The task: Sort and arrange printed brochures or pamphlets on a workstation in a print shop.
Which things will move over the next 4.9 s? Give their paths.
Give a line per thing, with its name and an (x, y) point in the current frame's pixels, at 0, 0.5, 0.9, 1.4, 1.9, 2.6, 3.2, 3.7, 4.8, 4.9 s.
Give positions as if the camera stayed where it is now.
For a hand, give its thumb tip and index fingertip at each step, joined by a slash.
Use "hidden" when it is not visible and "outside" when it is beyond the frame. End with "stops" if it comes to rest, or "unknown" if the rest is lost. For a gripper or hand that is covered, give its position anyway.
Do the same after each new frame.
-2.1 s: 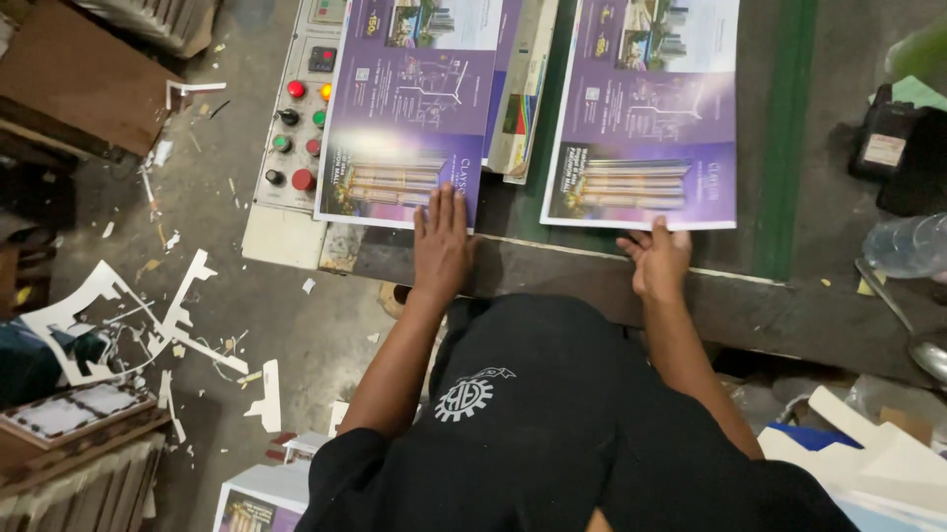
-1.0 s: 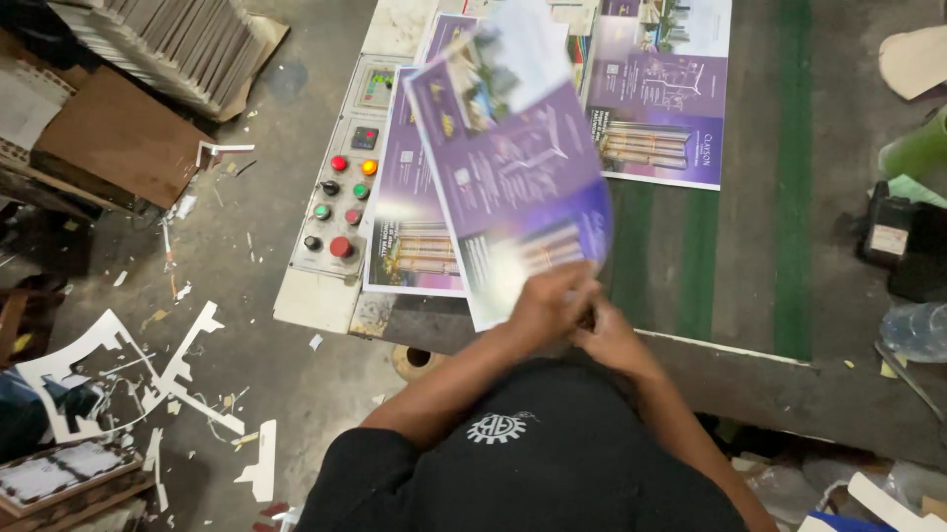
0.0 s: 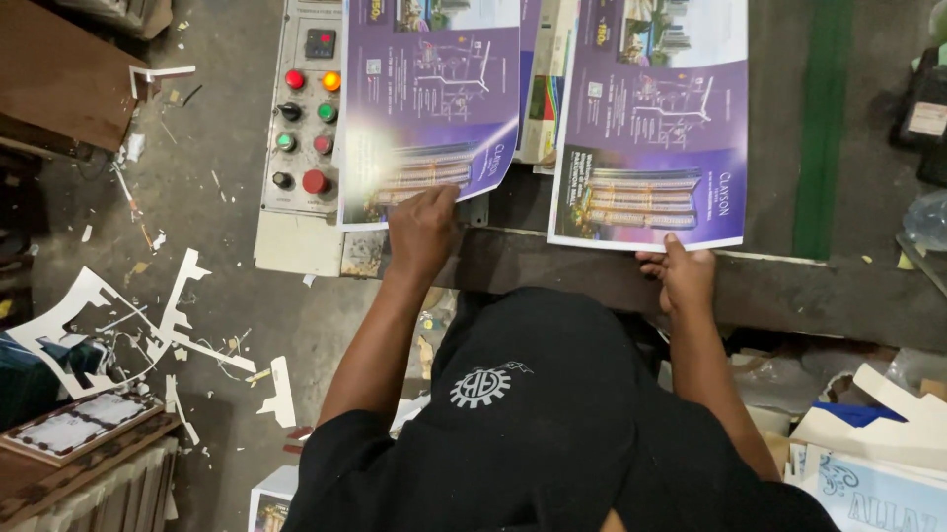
purple brochure sheet: (651, 103) (668, 37) outside outside hidden hidden hidden hidden hidden hidden
purple brochure sheet: (432, 89) (432, 80) (417, 43) (594, 77) (671, 127) (681, 39) (681, 39) hidden hidden hidden
purple brochure sheet: hidden hidden hidden (419, 81) (436, 83) (437, 66) (575, 106) (680, 136) (615, 35) (615, 35)
purple brochure sheet: hidden hidden hidden hidden hidden (506, 161) (506, 161) (439, 76) (457, 81) (469, 89)
left hand: (445, 201)/(454, 187) (462, 227)/(461, 199) (465, 194)/(478, 178) (520, 224)/(519, 202) (455, 193)/(458, 177) (453, 185)/(453, 169) (551, 235)/(545, 209) (469, 200)/(464, 174) (503, 206)/(503, 191) (531, 218)/(533, 202)
right hand: (670, 234)/(663, 232) (680, 146)/(671, 146) (618, 192)/(616, 176) (662, 220)/(657, 212) (713, 261)/(706, 261) (686, 217)/(685, 208) (645, 229)/(636, 227) (736, 262)/(733, 258) (678, 235)/(682, 221) (648, 238)/(648, 221)

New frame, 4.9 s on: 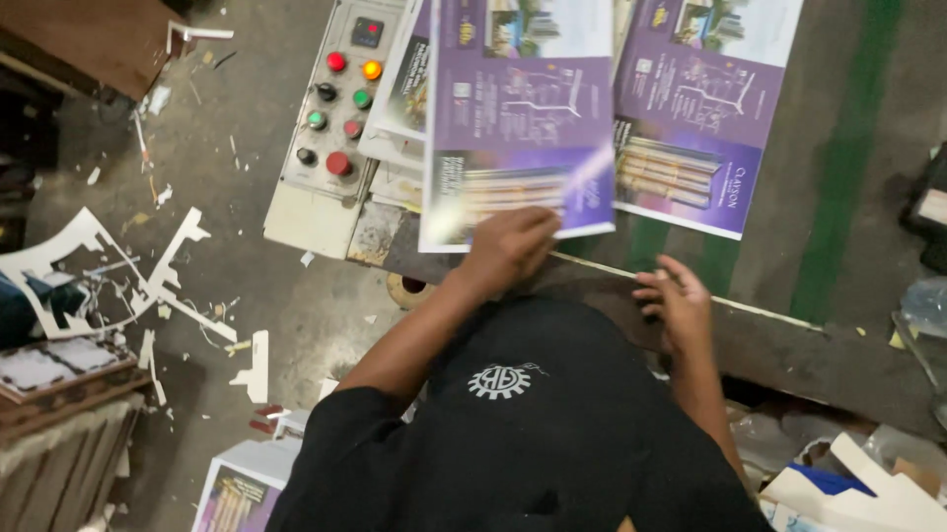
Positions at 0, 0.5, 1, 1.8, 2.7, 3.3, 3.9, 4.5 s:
purple brochure sheet: (521, 103) (584, 125) (694, 187) (691, 139) (733, 31) (733, 31) hidden hidden
purple brochure sheet: (407, 81) (407, 81) (407, 81) (508, 68) (575, 106) (714, 171) (707, 168) outside
purple brochure sheet: hidden hidden hidden hidden (437, 67) (437, 67) (511, 68) (533, 62)
left hand: (553, 236)/(557, 221) (544, 194)/(546, 176) (505, 177)/(499, 134) (512, 180)/(499, 177) (605, 273)/(610, 244) (508, 186)/(507, 148) (512, 174)/(510, 169) (524, 192)/(526, 180)
right hand: (659, 273)/(660, 256) (669, 255)/(662, 252) (750, 321)/(746, 313) (708, 275)/(702, 276) (622, 255)/(607, 265) (739, 312)/(734, 309) (709, 304)/(701, 301) (698, 269)/(716, 253)

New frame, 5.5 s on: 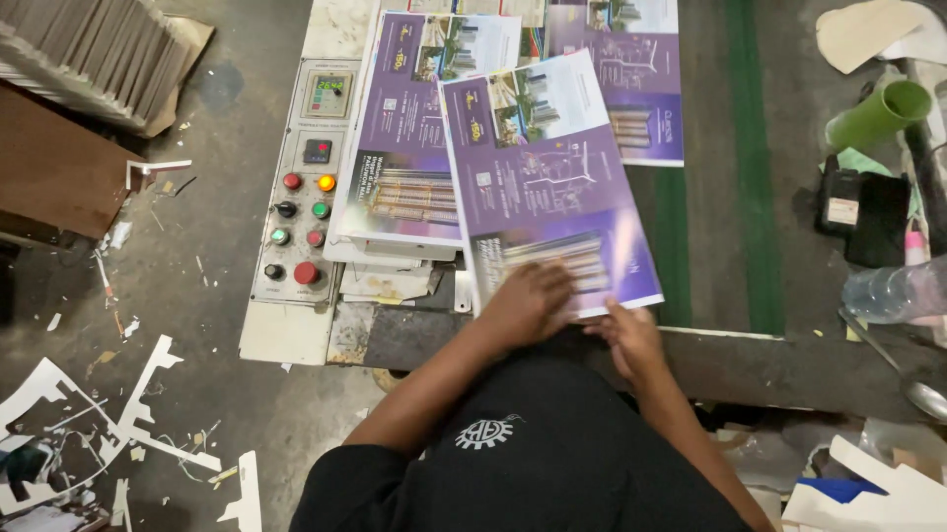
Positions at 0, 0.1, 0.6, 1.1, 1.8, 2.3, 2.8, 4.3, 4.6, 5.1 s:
purple brochure sheet: (547, 185) (571, 196) (641, 221) (621, 176) (613, 81) (613, 81) (613, 81) hidden hidden hidden
purple brochure sheet: (414, 133) (414, 133) (461, 138) (454, 160) (448, 204) (467, 194) (602, 196) (703, 22) (703, 22) hidden
purple brochure sheet: hidden hidden hidden hidden (318, 155) (318, 155) (318, 155) (588, 146) (684, 160) (752, 185)
purple brochure sheet: hidden hidden hidden hidden hidden hidden hidden (449, 50) (449, 50) (476, 118)
left hand: (562, 301)/(570, 283) (535, 263)/(540, 248) (491, 241)/(484, 214) (470, 208)/(451, 217) (578, 295)/(574, 281) (481, 250)/(476, 237) (477, 244)/(460, 209) (567, 299)/(566, 284) (487, 234)/(477, 212) (468, 224)/(467, 210)
right hand: (607, 302)/(597, 299) (639, 306)/(632, 301) (689, 326)/(686, 319) (661, 289)/(656, 285) (578, 284)/(575, 266) (612, 266)/(603, 260) (702, 310)/(700, 307) (581, 287)/(574, 285) (672, 292)/(667, 291) (690, 331)/(686, 328)

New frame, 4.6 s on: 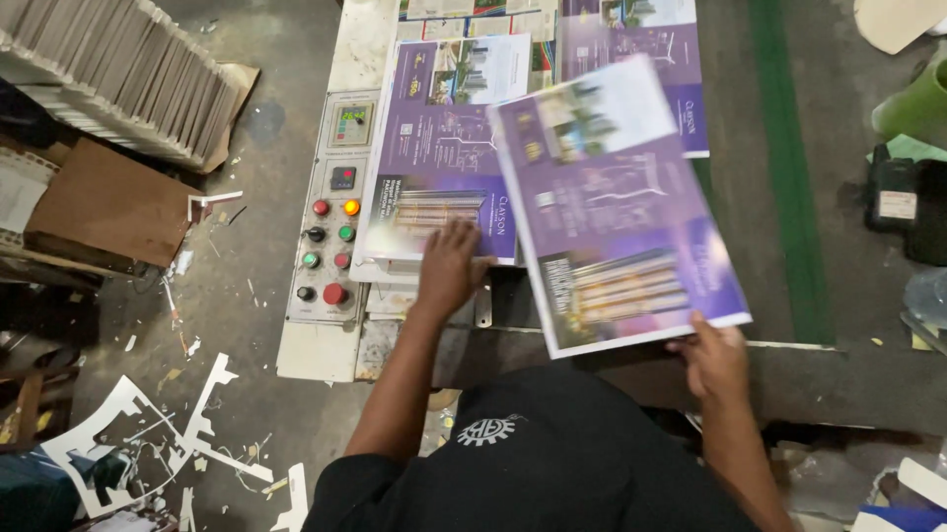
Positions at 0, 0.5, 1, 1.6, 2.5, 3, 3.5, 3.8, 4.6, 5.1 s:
purple brochure sheet: (614, 207) (702, 224) (662, 187) (646, 80) (646, 80) hidden hidden hidden hidden hidden
purple brochure sheet: (444, 148) (465, 154) (461, 148) (446, 140) (637, 217) (657, 199) (658, 152) (658, 152) hidden hidden
purple brochure sheet: hidden hidden hidden (498, 216) (498, 216) (470, 151) (480, 157) (509, 188) (671, 228) (654, 221)
purple brochure sheet: hidden hidden hidden hidden hidden hidden hidden (401, 169) (401, 169) (478, 169)
left hand: (494, 262)/(484, 241) (472, 255)/(471, 241) (471, 258)/(466, 252) (450, 246)/(453, 233) (480, 279)/(464, 230) (478, 239)/(478, 234) (491, 254)/(488, 251) (558, 297)/(555, 287) (489, 275)/(480, 237) (493, 250)/(491, 245)
right hand: (695, 314)/(691, 313) (720, 355)/(717, 351) (690, 312)/(682, 310) (652, 273)/(655, 262) (715, 322)/(710, 317) (695, 321)/(686, 319) (700, 293)/(708, 288) (614, 309)/(610, 291) (747, 334)/(742, 325) (709, 339)/(705, 330)

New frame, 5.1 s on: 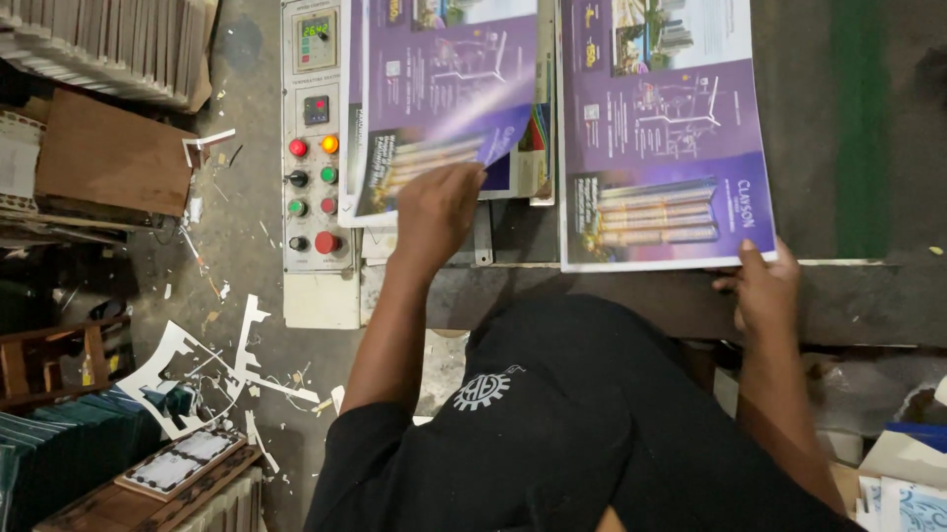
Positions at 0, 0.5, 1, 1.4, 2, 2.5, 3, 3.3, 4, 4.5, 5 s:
purple brochure sheet: (666, 118) (630, 38) (630, 38) (630, 38) hidden hidden hidden hidden hidden hidden hidden
purple brochure sheet: (444, 81) (428, 88) (503, 128) (622, 111) (662, 123) (671, 109) (667, 93) (616, 33) outside stops
purple brochure sheet: hidden hidden (362, 94) (362, 94) (411, 63) (408, 64) (403, 67) (395, 56) (348, 30) (447, 17) (572, 22)
left hand: (481, 176)/(478, 171) (493, 196)/(492, 188) (602, 253)/(597, 232) (505, 204)/(481, 157) (484, 180)/(483, 167) (485, 179)/(470, 183) (479, 181)/(475, 178) (476, 179)/(474, 178) (470, 178)/(473, 173) (589, 207)/(591, 191) (496, 205)/(477, 152)
right hand: (748, 239)/(743, 229) (742, 210)/(761, 192) (630, 226)/(617, 225) (744, 215)/(739, 209) (768, 240)/(764, 234) (766, 236)/(760, 231) (763, 224)/(759, 218) (724, 146)/(717, 143) (645, 115)/(646, 100) (641, 188)/(637, 180) (697, 166)/(689, 167)

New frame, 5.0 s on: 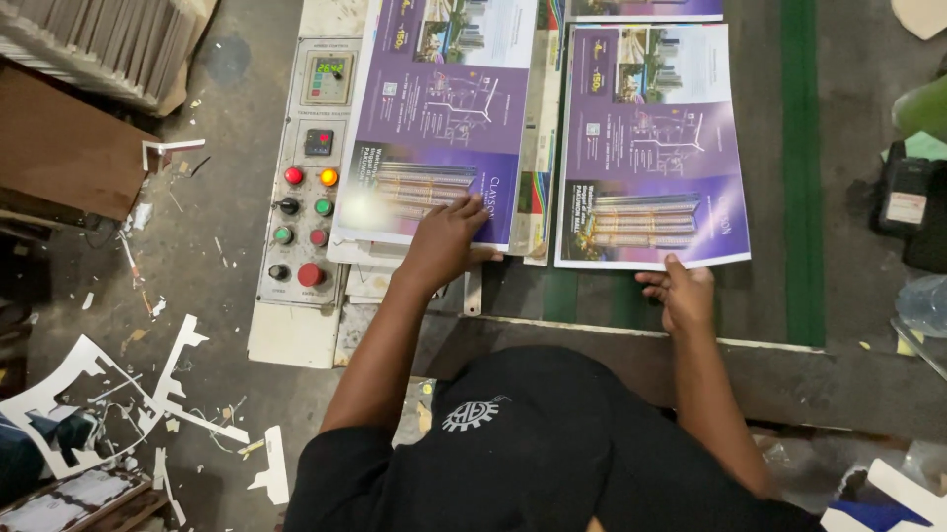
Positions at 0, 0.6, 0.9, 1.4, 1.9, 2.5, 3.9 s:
purple brochure sheet: (651, 143) (641, 90) (643, 49) (643, 49) (643, 49) hidden hidden
purple brochure sheet: (441, 118) (433, 123) (427, 124) (514, 155) (652, 139) (635, 141) outside
purple brochure sheet: hidden hidden hidden (386, 161) (441, 158) (437, 156) (418, 100)
left hand: (496, 260)/(485, 208) (483, 230)/(479, 221) (460, 200)/(445, 209) (571, 262)/(572, 248) (531, 297)/(524, 243) (483, 261)/(482, 255) (472, 218)/(471, 211)
right hand: (670, 254)/(662, 253) (658, 202)/(651, 197) (632, 258)/(630, 243) (550, 292)/(550, 261) (680, 255)/(675, 251) (659, 245)/(648, 243) (648, 74)/(636, 81)

